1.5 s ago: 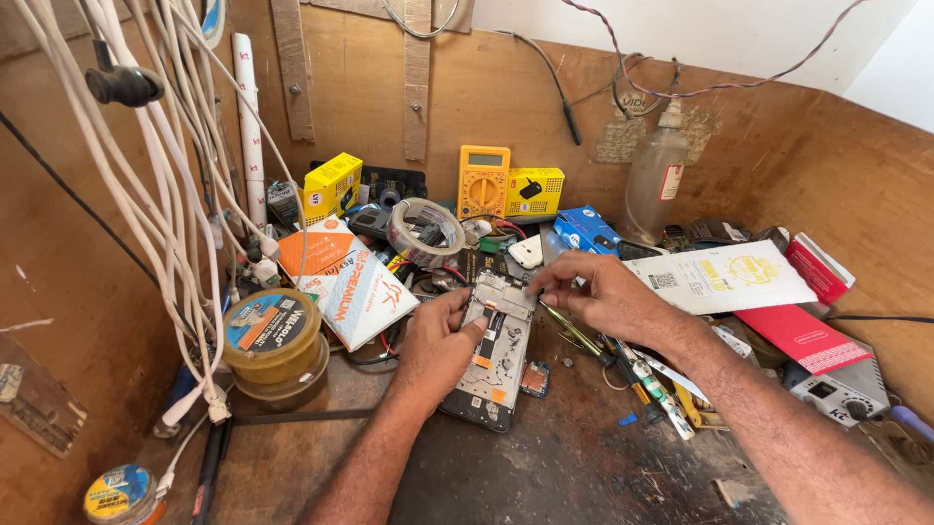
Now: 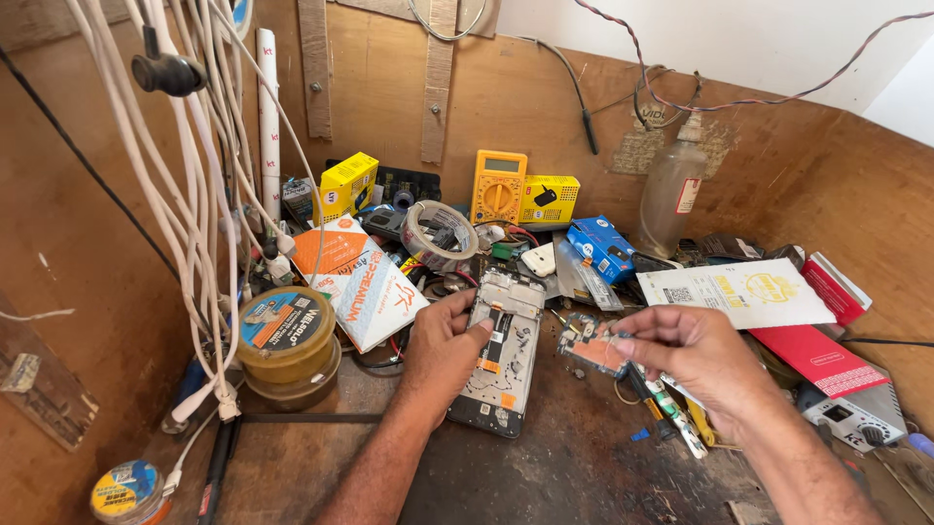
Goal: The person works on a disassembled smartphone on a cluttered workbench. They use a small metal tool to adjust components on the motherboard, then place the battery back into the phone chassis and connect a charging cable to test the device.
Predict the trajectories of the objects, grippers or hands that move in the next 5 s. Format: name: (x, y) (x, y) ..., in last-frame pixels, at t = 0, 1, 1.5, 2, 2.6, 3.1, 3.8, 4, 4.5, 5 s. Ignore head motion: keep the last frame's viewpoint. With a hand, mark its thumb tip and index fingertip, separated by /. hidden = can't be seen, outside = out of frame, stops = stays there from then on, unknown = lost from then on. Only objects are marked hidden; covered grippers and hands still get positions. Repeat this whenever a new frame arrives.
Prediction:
phone motherboard with copper shield: (595, 349) (516, 294) (515, 296) (512, 300) (505, 299) (510, 298) (513, 301) stops
right hand: (620, 348)/(615, 337) (544, 292)/(540, 280) (539, 299)/(542, 283) (523, 305)/(523, 271) (514, 320)/(508, 277) (516, 317)/(518, 272) (515, 327)/(527, 284) (521, 330)/(532, 286) (527, 332)/(550, 290) (531, 332)/(553, 292)

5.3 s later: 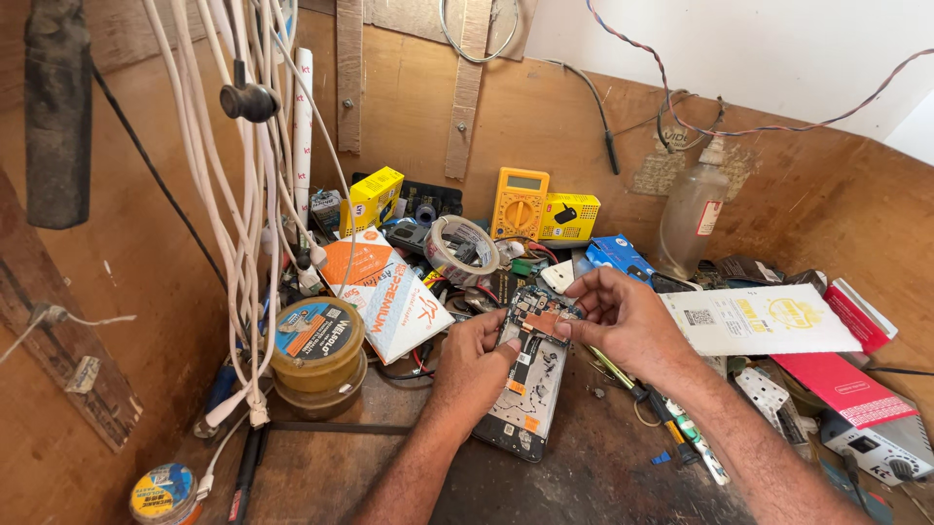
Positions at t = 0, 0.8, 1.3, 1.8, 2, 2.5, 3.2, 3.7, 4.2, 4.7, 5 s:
opened smartphone chassis: (528, 382) (527, 379) (529, 380) (526, 379) (526, 379) (527, 380) (526, 381) (526, 381) (531, 380) (519, 399) (518, 397)
phone motherboard with copper shield: (543, 316) (548, 315) (554, 317) (560, 301) (562, 295) (554, 307) (546, 316) (542, 316) (539, 315) (528, 330) (523, 329)
left hand: (515, 344)/(516, 316) (516, 344)/(519, 317) (514, 345)/(519, 319) (515, 343)/(517, 316) (515, 344)/(518, 317) (515, 344)/(521, 315) (515, 345)/(521, 318) (514, 343)/(520, 315) (520, 342)/(529, 318) (505, 320)/(511, 308) (486, 310)/(512, 307)
right hand: (558, 330)/(568, 302) (578, 345)/(581, 339) (583, 352)/(588, 351) (594, 324)/(599, 321) (592, 300)/(597, 292) (586, 307)/(586, 299) (577, 311)/(574, 305) (569, 314)/(569, 308) (559, 314)/(559, 304) (543, 322)/(537, 315) (541, 340)/(535, 309)

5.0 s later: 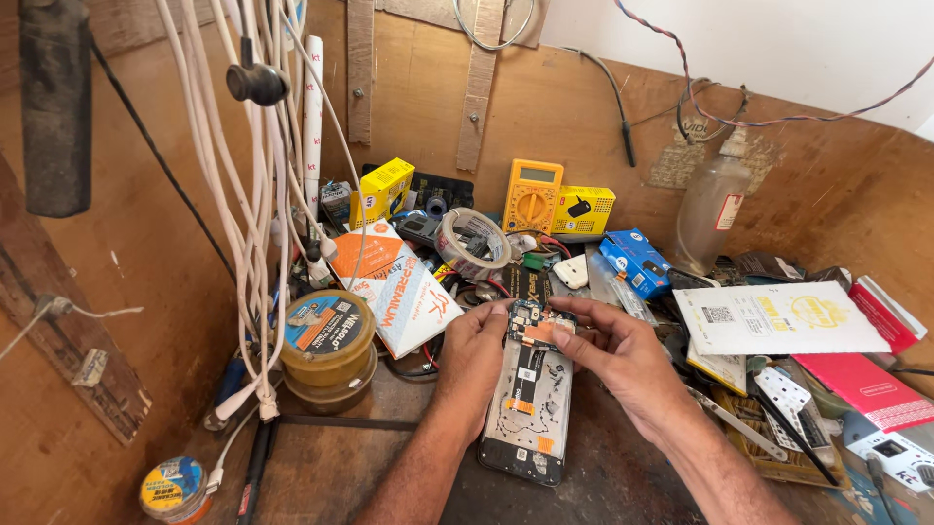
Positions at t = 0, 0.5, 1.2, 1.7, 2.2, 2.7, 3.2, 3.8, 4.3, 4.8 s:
opened smartphone chassis: (531, 397) (536, 396) (535, 397) (535, 398) (535, 399) (539, 411) (544, 408) (540, 418) stops
phone motherboard with copper shield: (537, 327) (541, 327) (544, 329) (545, 332) (544, 330) (548, 340) (559, 339) (556, 345) stops
tiny camera module: (613, 392) (613, 392) (612, 391) (621, 362) (611, 383) (602, 403) hidden hidden hidden hidden
left hand: (499, 307)/(525, 304) (513, 319)/(526, 305) (510, 324)/(520, 309) (513, 322)/(525, 308) (506, 306)/(525, 309) (522, 317)/(524, 319) (533, 318)/(542, 322) (531, 320)/(540, 331) (530, 323)/(539, 336) (539, 339)/(544, 333)
right hand: (555, 338)/(549, 306) (554, 346)/(554, 312) (610, 401)/(620, 388) (638, 365)/(625, 347) (598, 390)/(600, 385) (575, 328)/(565, 345) (584, 330)/(575, 338) (580, 334)/(567, 337) (576, 343)/(566, 336) (574, 345)/(566, 336)

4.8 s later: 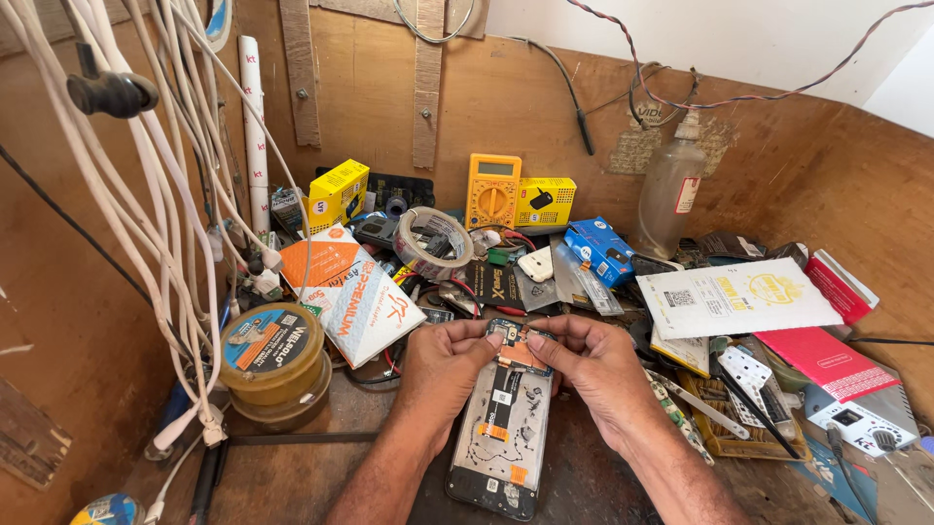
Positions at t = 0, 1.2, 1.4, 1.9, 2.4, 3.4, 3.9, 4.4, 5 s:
tiny camera module: hidden hidden hidden hidden (570, 362) (513, 322) (496, 322) stops
right hand: (534, 341)/(527, 332) (536, 339)/(531, 336) (554, 336)/(552, 323) (570, 389)/(572, 375) (585, 365)/(571, 354) (519, 328)/(520, 326) (500, 326)/(504, 330) (501, 326)/(507, 330) (498, 327)/(512, 330)

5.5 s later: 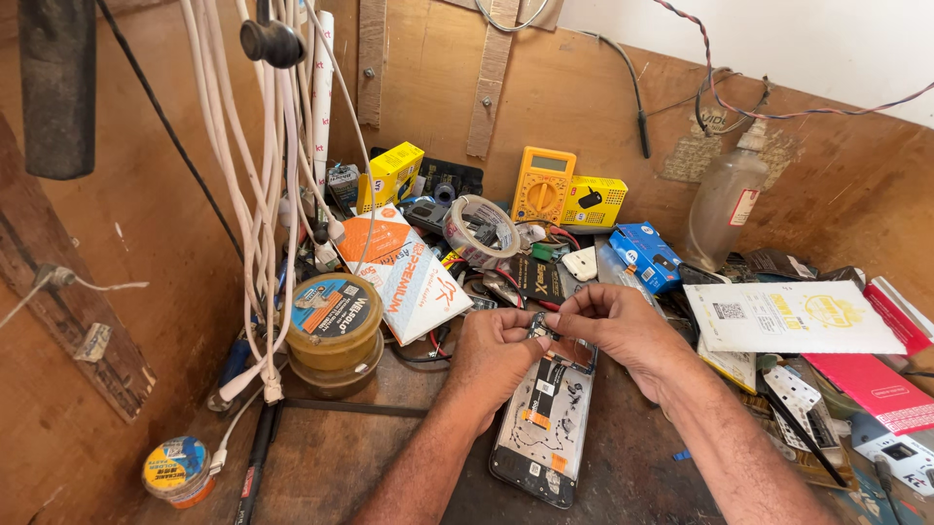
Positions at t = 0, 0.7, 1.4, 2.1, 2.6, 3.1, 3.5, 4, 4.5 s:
opened smartphone chassis: (547, 413) (547, 413) (547, 414) (550, 414) (549, 415) (549, 414) (546, 413) (548, 410) (552, 392)
phone motherboard with copper shield: (562, 343) (562, 342) (553, 341) (559, 343) (562, 344) (561, 342) (553, 340) (560, 336) (553, 320)
left hand: (548, 343)/(552, 325) (550, 344)/(551, 326) (549, 345)/(550, 327) (551, 344)/(553, 328) (550, 344)/(553, 330) (551, 343)/(556, 327) (550, 345)/(552, 327) (548, 337)/(548, 320) (536, 325)/(537, 307)
right hand: (552, 324)/(561, 323) (555, 310)/(557, 312) (548, 331)/(559, 326) (551, 323)/(558, 331) (551, 325)/(559, 327) (558, 327)/(556, 324) (554, 324)/(555, 324) (577, 309)/(575, 306) (605, 330)/(597, 330)

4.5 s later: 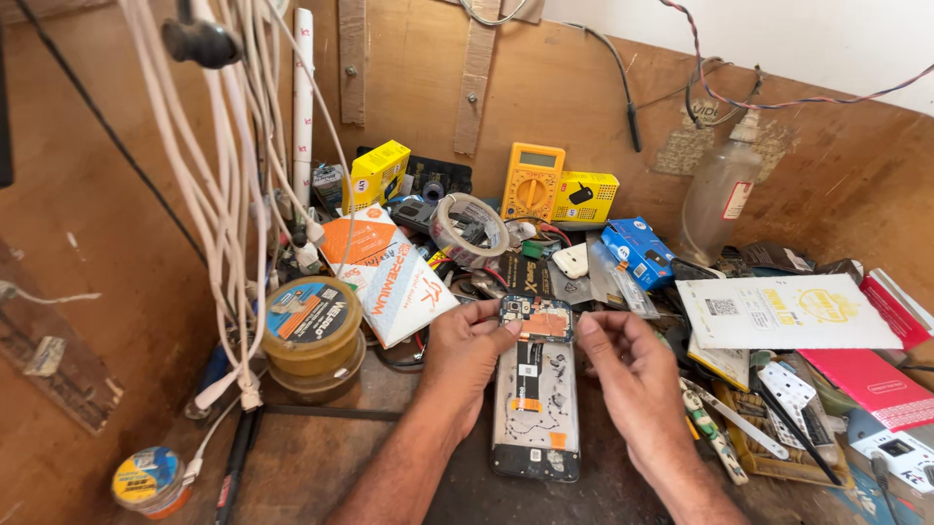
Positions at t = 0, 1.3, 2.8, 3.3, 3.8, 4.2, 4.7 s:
phone motherboard with copper shield: (536, 318) (540, 324) (517, 302) (527, 301) (529, 309) stops
left hand: (518, 323)/(520, 305) (510, 299)/(523, 308) (493, 313)/(493, 286) (504, 308)/(510, 288) (520, 343)/(523, 301) stops
right hand: (587, 326)/(581, 327) (575, 341)/(579, 326) (599, 324)/(578, 331) (570, 352)/(574, 326) (593, 341)/(605, 314) (554, 364)/(537, 321) (546, 371)/(534, 336)

